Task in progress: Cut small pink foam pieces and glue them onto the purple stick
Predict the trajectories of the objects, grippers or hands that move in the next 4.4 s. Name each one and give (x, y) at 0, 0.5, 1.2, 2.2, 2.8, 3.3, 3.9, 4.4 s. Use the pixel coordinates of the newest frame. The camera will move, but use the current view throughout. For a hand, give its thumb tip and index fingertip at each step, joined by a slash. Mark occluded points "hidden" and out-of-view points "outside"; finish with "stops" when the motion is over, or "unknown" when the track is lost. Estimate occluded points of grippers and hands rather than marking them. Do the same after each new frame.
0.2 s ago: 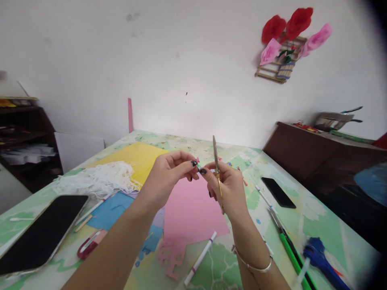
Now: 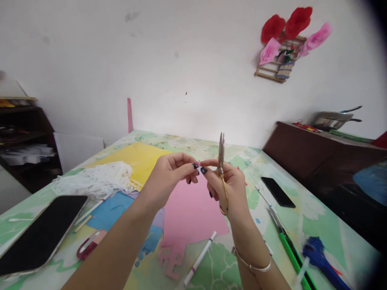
gold-handled scissors: (221, 172) (220, 172) (223, 170) (222, 171) (209, 180) stops
left hand: (198, 166)/(199, 169) (199, 171)/(202, 173) (198, 173)/(201, 174) (198, 167)/(201, 171) (192, 168)/(197, 169) (191, 169)/(196, 168) (190, 171)/(196, 169) (191, 172)/(200, 170)
right hand: (202, 168)/(200, 168) (203, 171)/(203, 172) (206, 170)/(205, 173) (203, 170)/(206, 177) (201, 187)/(204, 194) (204, 182)/(209, 191) (206, 181)/(207, 182) (207, 181)/(209, 185)

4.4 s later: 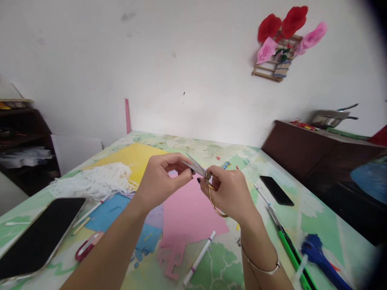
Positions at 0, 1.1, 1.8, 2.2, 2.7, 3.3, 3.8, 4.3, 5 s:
right hand: (205, 181)/(207, 185) (200, 181)/(212, 189) (199, 182)/(210, 188) (200, 182)/(210, 188) (201, 183)/(210, 187) (200, 183)/(210, 186) (200, 183)/(210, 185) (198, 183)/(213, 186) (197, 182)/(213, 187)

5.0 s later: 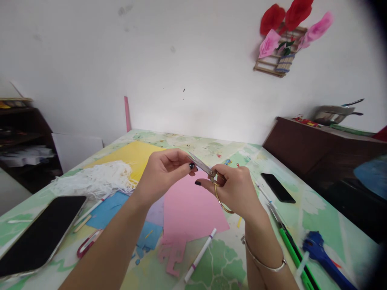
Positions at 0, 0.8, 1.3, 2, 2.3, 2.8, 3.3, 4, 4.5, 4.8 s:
gold-handled scissors: (213, 175) (212, 174) (213, 175) (218, 169) (220, 169) (224, 169) (226, 169) (211, 175) (209, 174) (209, 172)
small pink foam piece: (195, 165) (192, 164) (192, 164) (193, 161) (201, 162) (204, 163) (202, 161) (201, 166) (196, 165) (195, 164)
left hand: (191, 165)/(196, 165) (190, 164)/(194, 163) (189, 162)/(193, 162) (191, 160)/(193, 161) (202, 161)/(200, 161) (206, 164)/(205, 164) (202, 162)/(203, 162) (199, 165)/(202, 166) (195, 165)/(199, 163) (194, 165)/(198, 163)
right hand: (197, 180)/(214, 185) (196, 182)/(213, 184) (196, 184)/(214, 184) (199, 177)/(212, 177) (202, 165)/(203, 165) (204, 166)/(208, 170) (213, 175)/(210, 175) (206, 182)/(203, 185) (207, 180)/(206, 183) (207, 179)/(207, 181)

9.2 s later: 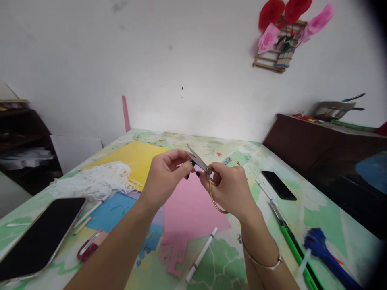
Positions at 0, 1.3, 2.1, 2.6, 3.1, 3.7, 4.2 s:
gold-handled scissors: (209, 172) (209, 172) (209, 172) (209, 172) (225, 169) (219, 170) (219, 167)
right hand: (202, 174)/(208, 182) (201, 173)/(209, 183) (200, 174)/(210, 184) (199, 175)/(209, 182) (207, 164)/(209, 172) (201, 171)/(202, 172) (203, 168)/(200, 169)

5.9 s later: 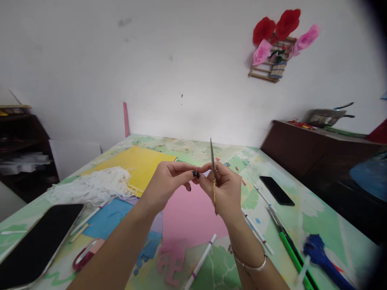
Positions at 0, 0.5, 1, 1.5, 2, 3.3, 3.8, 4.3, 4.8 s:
gold-handled scissors: (214, 178) (217, 175) (214, 175) (219, 174) (208, 179) (201, 176) stops
small pink foam piece: (198, 172) (197, 170) (198, 171) (199, 170) (193, 163) (191, 167) stops
left hand: (196, 173)/(203, 170) (198, 170)/(203, 172) (196, 174)/(204, 173) (198, 170)/(201, 170) (193, 163)/(194, 164) (187, 167)/(196, 164) (189, 167)/(197, 164) (192, 164)/(197, 163) (194, 165)/(198, 162)
right hand: (199, 176)/(199, 174) (201, 170)/(199, 170) (201, 174)/(201, 173) (203, 168)/(203, 172) (197, 177)/(204, 185) stops

